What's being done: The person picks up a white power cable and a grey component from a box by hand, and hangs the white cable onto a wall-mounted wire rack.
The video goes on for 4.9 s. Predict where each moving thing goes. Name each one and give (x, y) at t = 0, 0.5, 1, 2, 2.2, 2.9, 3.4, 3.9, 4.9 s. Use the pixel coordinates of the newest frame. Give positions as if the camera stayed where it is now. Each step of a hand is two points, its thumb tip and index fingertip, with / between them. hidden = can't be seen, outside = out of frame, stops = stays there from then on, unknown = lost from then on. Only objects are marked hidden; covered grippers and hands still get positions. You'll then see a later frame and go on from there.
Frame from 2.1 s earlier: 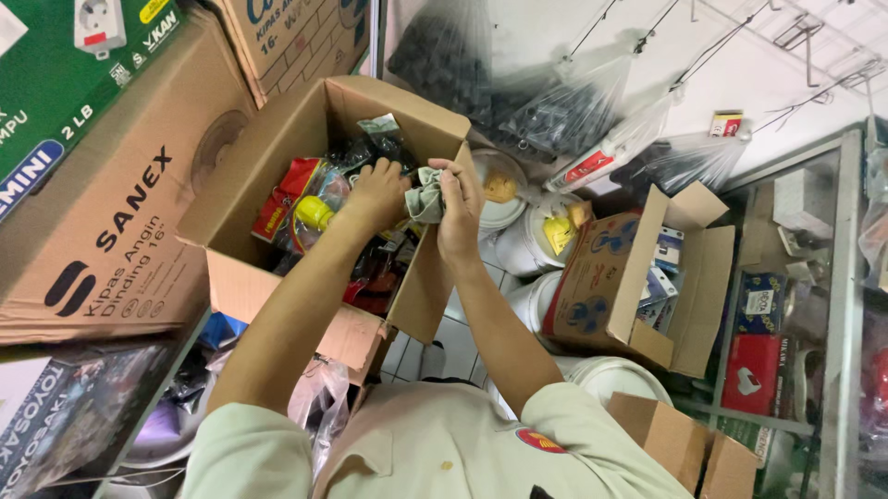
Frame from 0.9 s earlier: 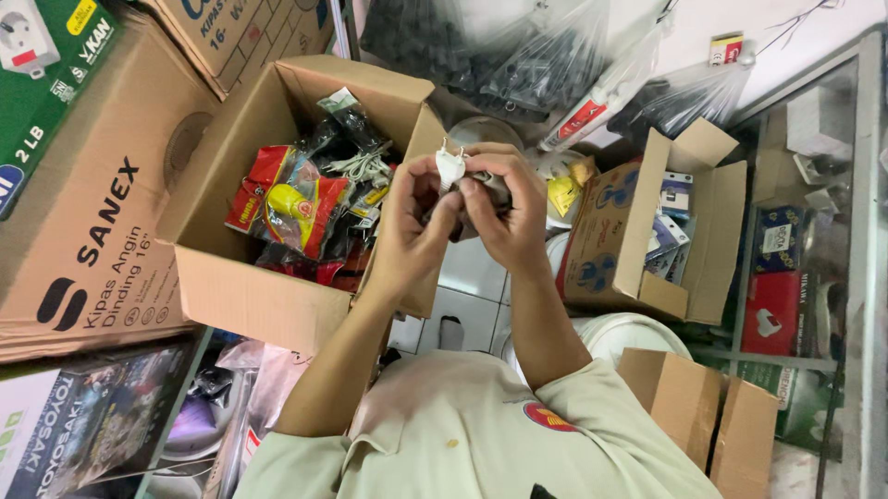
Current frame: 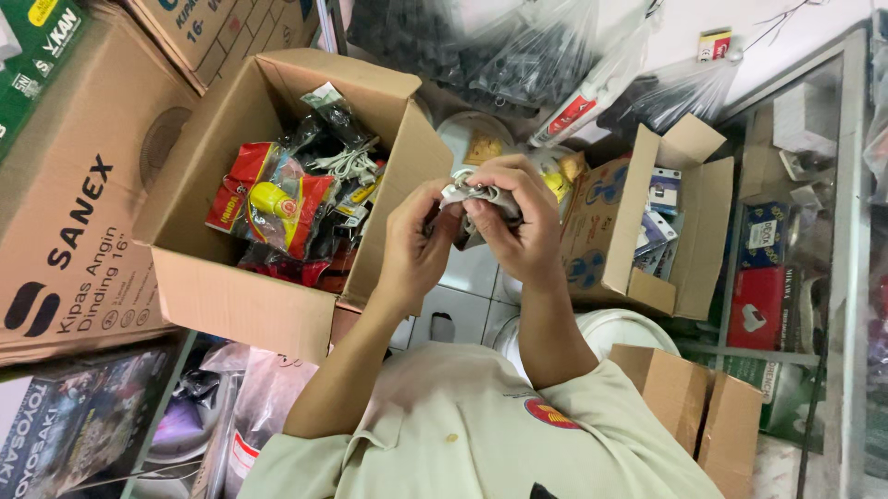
grey cloth: (493, 205) (496, 216) (500, 224) (527, 207) (514, 224) (522, 223) (508, 221) (496, 221) (514, 238)
white power cable: (457, 191) (464, 185) (469, 193) (482, 217) (480, 225) (482, 210) (481, 200) (480, 192) (475, 193)
left hand: (456, 204)/(463, 190) (454, 201)/(459, 184) (462, 205)/(467, 186) (475, 229)/(481, 215) (474, 234)/(487, 226) (477, 219)/(483, 211) (472, 223)/(478, 195) (468, 206)/(472, 188) (476, 200)/(477, 190)
right hand: (471, 198)/(479, 181) (481, 203)/(492, 186) (480, 208)/(487, 200) (536, 182)/(534, 171) (509, 217)/(496, 192) (489, 214)/(508, 205) (484, 207)/(496, 189) (484, 214)/(501, 176) (507, 210)/(511, 204)

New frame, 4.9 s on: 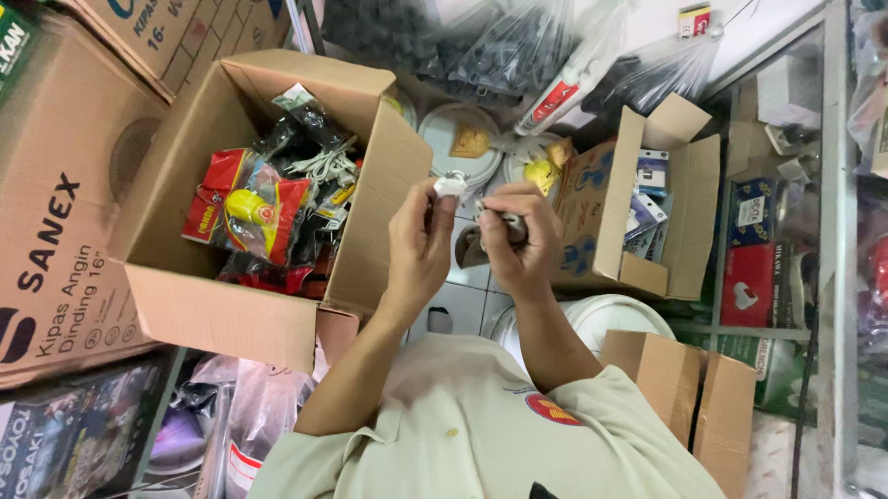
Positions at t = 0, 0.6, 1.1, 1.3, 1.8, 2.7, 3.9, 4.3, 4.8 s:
grey cloth: (491, 233) (483, 220) (493, 236) (494, 230) (489, 247) (520, 278) (659, 271) (618, 243) (604, 232)
white power cable: (450, 189) (460, 181) (485, 178) (495, 176) (500, 189) (548, 220) (564, 187) (585, 216) (569, 211)
left hand: (451, 196)/(453, 185) (436, 206)/(455, 186) (466, 210)/(479, 177) (476, 209)/(481, 163) (479, 209)/(482, 196) (523, 235)/(528, 220) (555, 211)/(568, 221) (575, 240)/(585, 238) (564, 237)/(573, 238)
right hand: (482, 204)/(486, 198) (457, 213)/(461, 208) (478, 215)/(479, 207) (486, 209)/(485, 202) (492, 218)/(487, 214) (535, 232)/(526, 224) (661, 245)/(700, 221) (620, 227)/(629, 211) (589, 223)/(605, 197)

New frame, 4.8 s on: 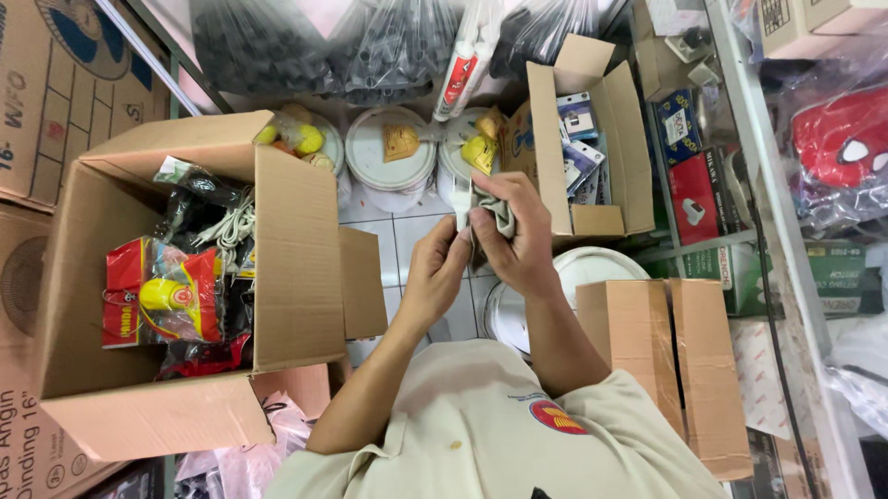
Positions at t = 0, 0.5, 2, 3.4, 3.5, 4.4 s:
grey cloth: (494, 219) (511, 226) (555, 215) (534, 246) (542, 248) (529, 203)
white power cable: (462, 205) (476, 219) (525, 200) (519, 179) (513, 188) (525, 162)
left hand: (465, 232)/(477, 230) (475, 241)/(478, 233) (531, 228)/(528, 220) (521, 186)/(519, 183) (512, 182)/(512, 182) (516, 179)/(517, 154)
right hand: (477, 215)/(483, 185) (496, 229)/(510, 189) (559, 200)/(562, 194) (513, 251)/(529, 229) (523, 261)/(534, 236) (514, 189)/(506, 178)

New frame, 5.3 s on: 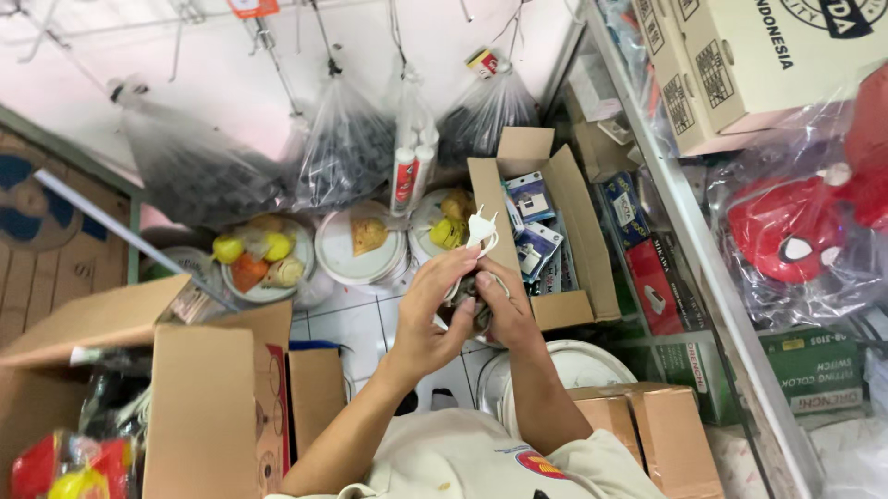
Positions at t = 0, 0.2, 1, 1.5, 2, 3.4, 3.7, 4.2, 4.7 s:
grey cloth: (472, 301) (465, 285) (423, 124) (368, 2) outside hidden hidden outside (357, 141)
white power cable: (477, 247) (467, 227) (430, 86) outside outside outside outside outside outside
left hand: (466, 299)/(471, 264) (436, 247)/(452, 219) (369, 12)/outside outside outside outside outside outside (338, 146)/(341, 99)
right hand: (482, 277)/(464, 259) (486, 250)/(474, 236) (400, 132)/(415, 86) outside outside outside outside outside (385, 151)/(353, 99)

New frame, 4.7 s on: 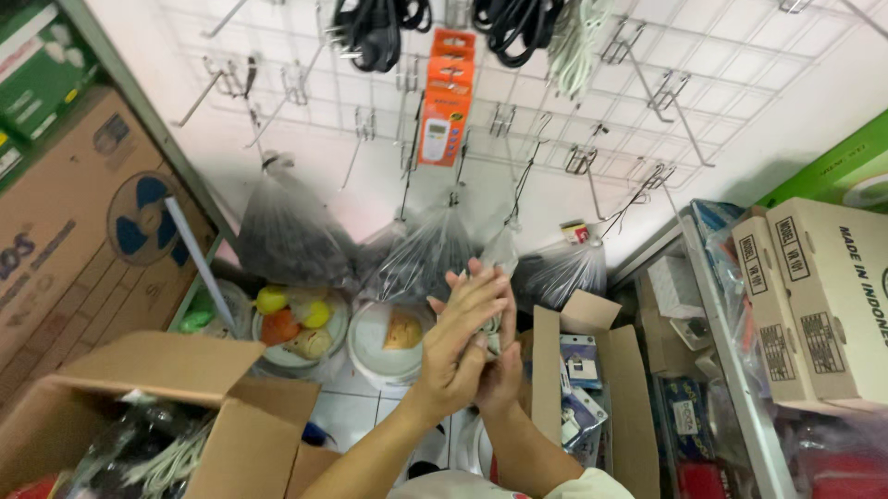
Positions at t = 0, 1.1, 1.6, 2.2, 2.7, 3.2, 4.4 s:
grey cloth: (488, 333) outside outside outside outside outside hidden
white power cable: (173, 460) (173, 460) (173, 460) (148, 470) (121, 480) outside (443, 492)
left hand: (475, 341)/(501, 306) outside outside outside outside outside outside
right hand: (516, 356)/(498, 291) outside outside outside outside outside outside

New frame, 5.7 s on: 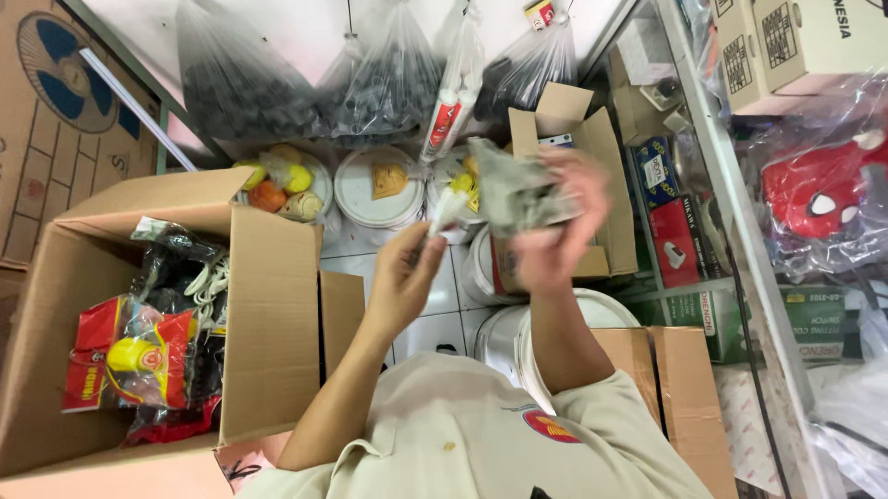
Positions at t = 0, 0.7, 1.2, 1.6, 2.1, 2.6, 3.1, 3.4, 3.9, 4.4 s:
grey cloth: (519, 191) (551, 193) (478, 241) (485, 228) (509, 227) (479, 249) (480, 252) (438, 287) (438, 289) (421, 271)
white power cable: (445, 212) (457, 226) (451, 230) (444, 220) (421, 235) (444, 272) (425, 243) (399, 234) (378, 232) (380, 235)
left hand: (443, 239)/(448, 232) (453, 251)/(452, 224) (437, 251)/(450, 237) (424, 245)/(437, 230) (412, 246)/(425, 228) (444, 256)/(458, 249) (422, 238)/(434, 225) (397, 225)/(410, 207) (374, 221)/(386, 210) (368, 223)/(383, 218)
right hand: (519, 222)/(544, 177) (595, 219)/(587, 174) (484, 231)/(478, 198) (484, 257)/(465, 234) (509, 231)/(522, 214) (480, 240)/(489, 211) (461, 255)/(476, 215) (440, 298)/(427, 265) (436, 288)/(426, 265) (406, 290)/(403, 254)

